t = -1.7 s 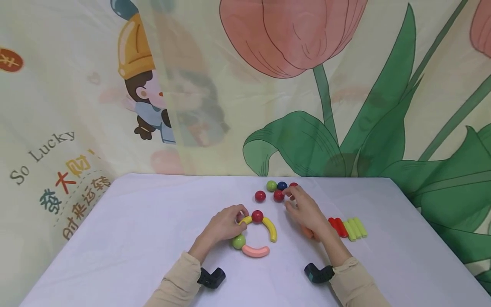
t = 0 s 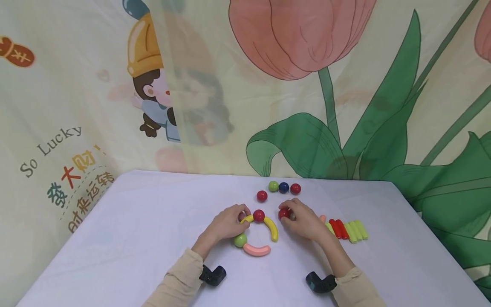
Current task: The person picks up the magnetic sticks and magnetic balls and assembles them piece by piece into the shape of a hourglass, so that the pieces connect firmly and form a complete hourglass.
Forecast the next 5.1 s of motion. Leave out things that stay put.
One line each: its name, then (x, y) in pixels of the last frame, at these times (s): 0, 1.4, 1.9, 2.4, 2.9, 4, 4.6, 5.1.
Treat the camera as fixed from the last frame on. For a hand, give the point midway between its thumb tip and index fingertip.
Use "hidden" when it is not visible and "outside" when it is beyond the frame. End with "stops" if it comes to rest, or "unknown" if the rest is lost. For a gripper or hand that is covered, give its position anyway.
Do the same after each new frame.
red magnetic ball: (285, 213) (284, 233) (281, 237) (271, 242) (270, 245) (275, 240) stops
left hand: (247, 221) (264, 250) (261, 252) (257, 252) (256, 253) (263, 244) (249, 216) (246, 220)
right hand: (280, 215) (282, 236) (278, 240) (269, 245) (268, 239) (278, 223) (303, 216) (320, 214)

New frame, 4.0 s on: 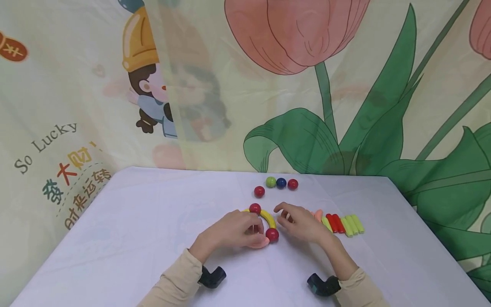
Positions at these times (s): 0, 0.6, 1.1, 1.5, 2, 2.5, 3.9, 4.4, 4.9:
light green magnetic stick: (358, 223) (358, 223) (358, 223) (358, 223) (358, 223) (358, 224) (330, 208) (314, 208) (297, 212)
left hand: (261, 238) (247, 211) (244, 216) stops
right hand: (275, 218) (300, 211) (317, 209) (327, 209) (347, 211) (353, 219) (328, 203) (315, 204) (297, 209)

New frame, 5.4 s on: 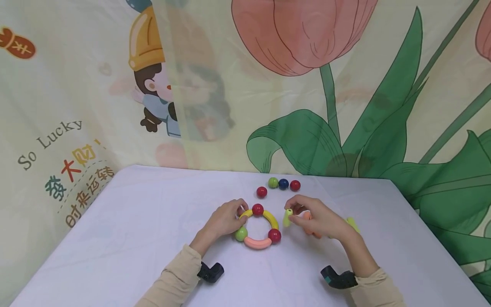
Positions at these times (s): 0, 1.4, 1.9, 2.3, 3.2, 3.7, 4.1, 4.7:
ring of curved magnetic sticks and balls: (258, 229) (257, 229) (255, 234) (250, 239) (253, 243) (253, 243) (257, 236) (259, 233)
red magnetic ball: (275, 235) (274, 236) (274, 236) (269, 234) (260, 225) (258, 223) (253, 217) (254, 215)
light green magnetic stick: (288, 217) (277, 224) (276, 225) (270, 222) (259, 214) (256, 214) (251, 209) (253, 206)
left hand: (246, 216) (245, 216) (250, 215) (248, 223) (249, 225) (250, 225) (247, 221) (249, 217)
right hand: (287, 215) (287, 216) (326, 205) (328, 206) (337, 216) (342, 216) (348, 219) (349, 223)

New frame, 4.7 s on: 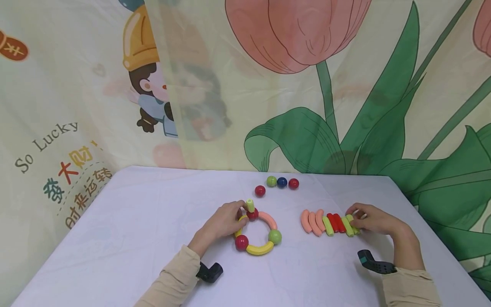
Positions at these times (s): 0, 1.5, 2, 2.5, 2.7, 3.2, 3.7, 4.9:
light green magnetic stick: (353, 223) (330, 209) (319, 212) (309, 216) (305, 218) (300, 221) (286, 226) (279, 226)
right hand: (348, 221) (326, 206) (315, 210) (304, 214) (301, 215) (294, 219) (282, 226) (286, 223)

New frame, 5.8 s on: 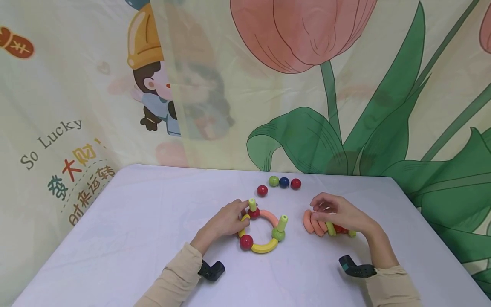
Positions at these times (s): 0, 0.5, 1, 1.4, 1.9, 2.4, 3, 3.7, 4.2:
red magnetic ball: (254, 213) (252, 214) (250, 215) (249, 217) (244, 219) (244, 223) (244, 224) stops
light green magnetic stick: (252, 206) (250, 206) (248, 208) (248, 209) (244, 213) (245, 217) stops
light green magnetic stick: (282, 223) (282, 222) (282, 217) (282, 214) (278, 213) (277, 212) (276, 212) (275, 210) (269, 205)
light green magnetic stick: (351, 232) (351, 232) (351, 232) (351, 232) (350, 228) (351, 229) (352, 230) (351, 226) (341, 224)
left hand: (249, 214) (251, 217) (249, 219) (251, 217) (245, 222) (243, 226) (246, 213) (259, 218) (252, 217)
right hand: (312, 213) (320, 213) (330, 210) (336, 210) (341, 219) (344, 222) (346, 226) (343, 223) (335, 222)

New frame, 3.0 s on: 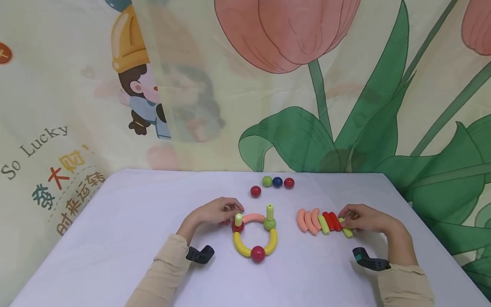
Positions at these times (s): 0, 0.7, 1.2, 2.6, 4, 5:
light green magnetic stick: (270, 212) (269, 211) (262, 206) (258, 204) stops
light green magnetic stick: (345, 228) (344, 224) (334, 223) (288, 232) (269, 231) (268, 231)
left hand: (240, 215) (253, 220) (246, 218) (241, 217) (240, 218) (237, 227)
right hand: (340, 223) (337, 221) (328, 220) (283, 231) (265, 234) (263, 239)

